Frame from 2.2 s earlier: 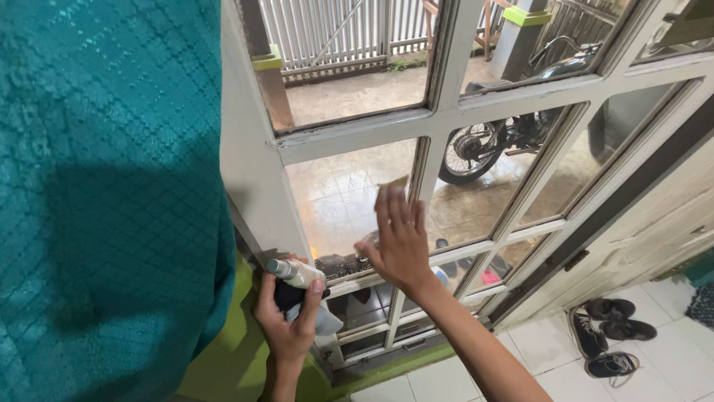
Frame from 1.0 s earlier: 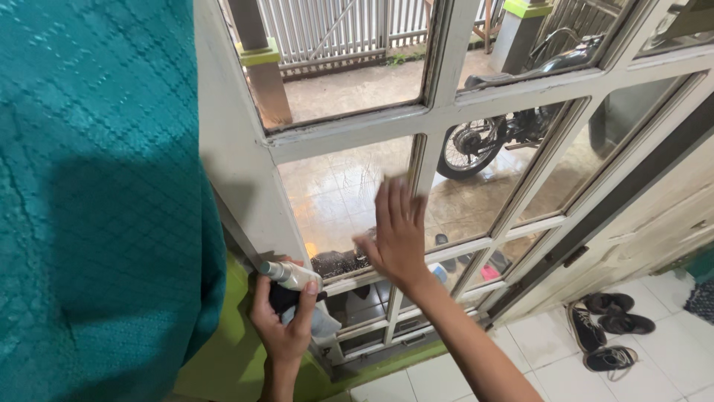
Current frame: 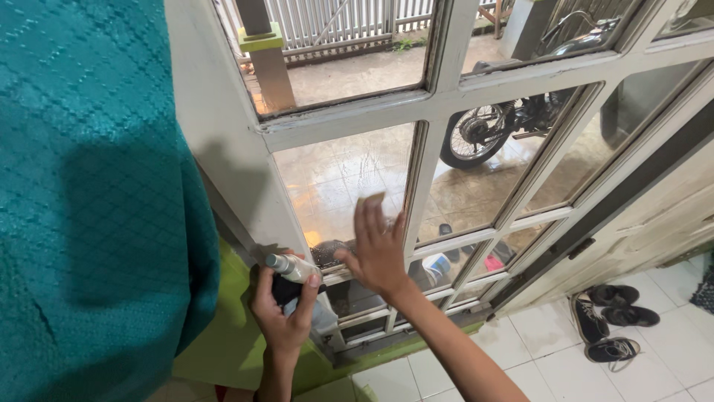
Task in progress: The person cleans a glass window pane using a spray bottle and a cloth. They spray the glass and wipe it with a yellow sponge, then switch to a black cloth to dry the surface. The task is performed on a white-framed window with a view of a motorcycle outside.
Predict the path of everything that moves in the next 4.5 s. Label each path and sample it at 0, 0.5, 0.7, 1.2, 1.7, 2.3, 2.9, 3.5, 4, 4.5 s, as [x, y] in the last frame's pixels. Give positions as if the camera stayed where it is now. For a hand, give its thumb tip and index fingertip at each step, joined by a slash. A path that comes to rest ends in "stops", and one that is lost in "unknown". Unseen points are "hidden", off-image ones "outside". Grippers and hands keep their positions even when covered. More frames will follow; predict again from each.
small yellow sponge: [371, 202] [358, 205] [368, 229] [356, 196] [354, 189] [351, 194] [375, 191] [357, 174] [368, 160] [370, 162]
right hand: [338, 252]/[363, 206] [328, 253]/[354, 204] [342, 269]/[359, 225] [329, 244]/[348, 195] [360, 198]/[360, 172] [358, 198]/[364, 188] [389, 191]/[398, 189] [350, 192]/[346, 178] [325, 216]/[360, 166] [357, 196]/[368, 163]

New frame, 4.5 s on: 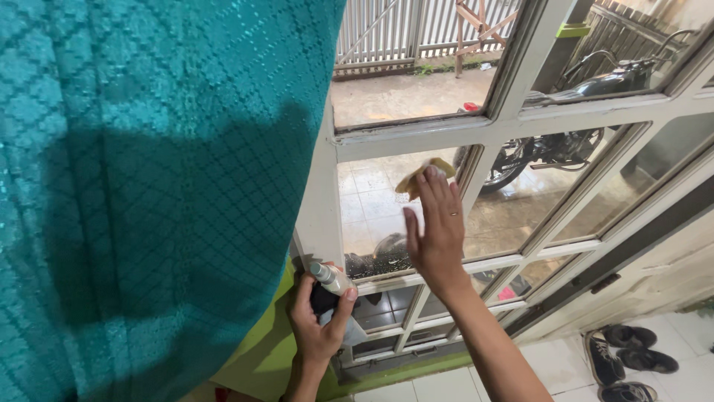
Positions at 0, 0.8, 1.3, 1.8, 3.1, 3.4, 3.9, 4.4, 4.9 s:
small yellow sponge: [424, 175] [417, 186] [419, 202] [422, 200] [410, 210] [390, 186] [374, 188] [361, 193] [375, 204]
right hand: [406, 207]/[423, 176] [421, 190]/[416, 180] [421, 212]/[419, 200] [383, 241]/[418, 201] [366, 248]/[402, 203] [349, 238]/[383, 188] [341, 248]/[366, 193] [338, 248]/[355, 196] [350, 258]/[373, 206]

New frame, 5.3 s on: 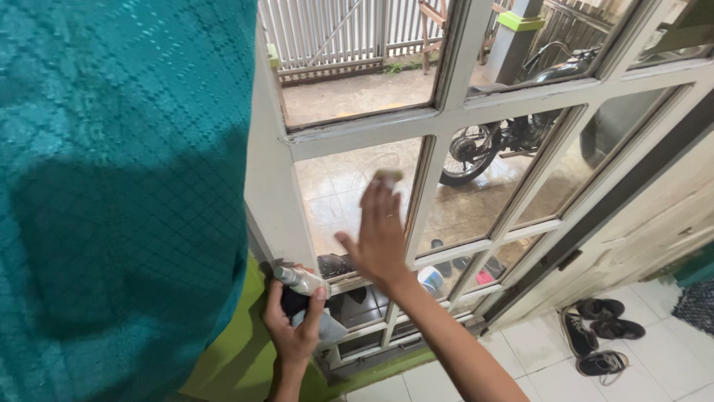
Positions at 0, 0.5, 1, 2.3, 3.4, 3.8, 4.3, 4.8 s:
small yellow sponge: [385, 180] [395, 157] [404, 153] [325, 167] [334, 223] [355, 207] [391, 210] [396, 199]
right hand: [337, 235]/[374, 187] [342, 218]/[384, 167] [342, 201]/[396, 151] [300, 231]/[319, 172] [321, 269]/[331, 225] [323, 257]/[345, 212] [353, 254]/[382, 216] [358, 242]/[389, 203]

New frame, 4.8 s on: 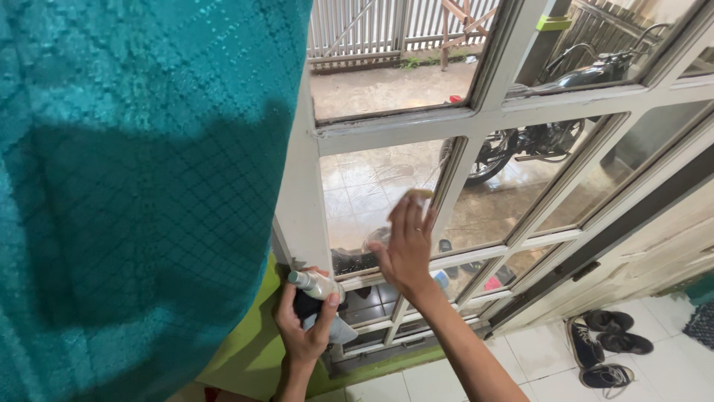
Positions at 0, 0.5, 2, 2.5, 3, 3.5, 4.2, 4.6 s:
small yellow sponge: [413, 200] [417, 193] [421, 157] [415, 201] [411, 226] [409, 226] [375, 237] [398, 217]
small spray bottle bunched with black cloth: [312, 297] [310, 297] [312, 298] [316, 296] [317, 300] [317, 311] stops
left hand: [333, 295]/[317, 273] [332, 295]/[316, 274] [333, 296]/[318, 276] [338, 294]/[321, 278] [337, 298]/[321, 282] [336, 310]/[323, 297] stops
right hand: [372, 243]/[405, 203] [376, 231]/[413, 193] [369, 213]/[411, 162] [379, 243]/[411, 201] [376, 262]/[403, 228] [372, 264]/[400, 229] [351, 275]/[370, 236] [361, 258]/[390, 221]

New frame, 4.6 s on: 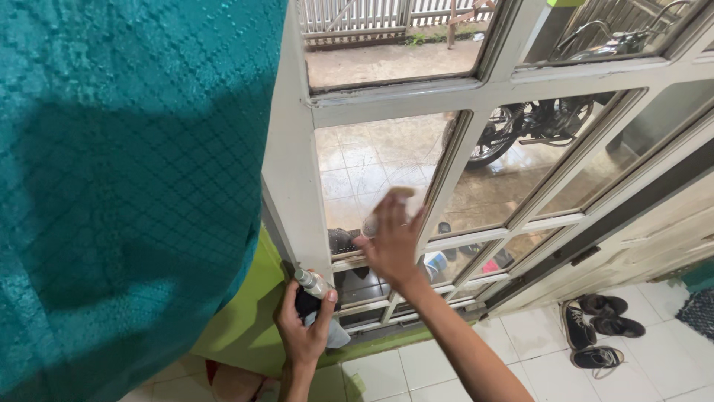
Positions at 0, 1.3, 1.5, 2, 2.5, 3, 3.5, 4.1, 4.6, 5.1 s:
small yellow sponge: [396, 198] [392, 243] [396, 226] [377, 230] [358, 239] [367, 247] [371, 225] [397, 202] [394, 157] [413, 135]
left hand: [331, 291]/[317, 277] [331, 301]/[316, 284] [339, 303]/[328, 290] [335, 303]/[323, 289] [335, 301]/[324, 289] [331, 300]/[320, 286] [338, 297]/[328, 283] stops
right hand: [358, 239]/[388, 202] [360, 271]/[378, 243] [358, 257]/[384, 225] [345, 260]/[371, 228] [330, 275]/[356, 241] [340, 278]/[364, 246] [340, 260]/[365, 223] [362, 242]/[389, 202] [356, 215]/[389, 161] [360, 193]/[409, 142]

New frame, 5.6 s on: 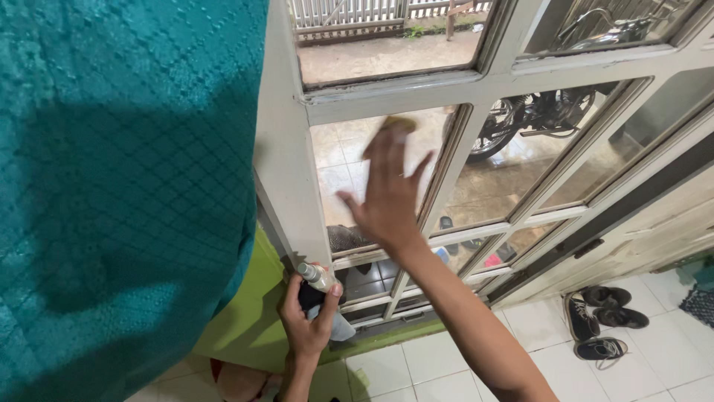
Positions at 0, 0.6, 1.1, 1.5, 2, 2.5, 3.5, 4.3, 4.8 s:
small yellow sponge: [390, 131] [345, 145] [350, 138] [351, 155] [341, 227] [346, 229] [361, 193] [384, 160] [372, 237]
right hand: [342, 191]/[385, 138] [313, 212]/[338, 151] [314, 206]/[340, 144] [324, 214]/[346, 157] [329, 268]/[332, 226] [333, 266]/[340, 226] [343, 235]/[356, 190] [355, 207]/[377, 160] [357, 273]/[366, 237]

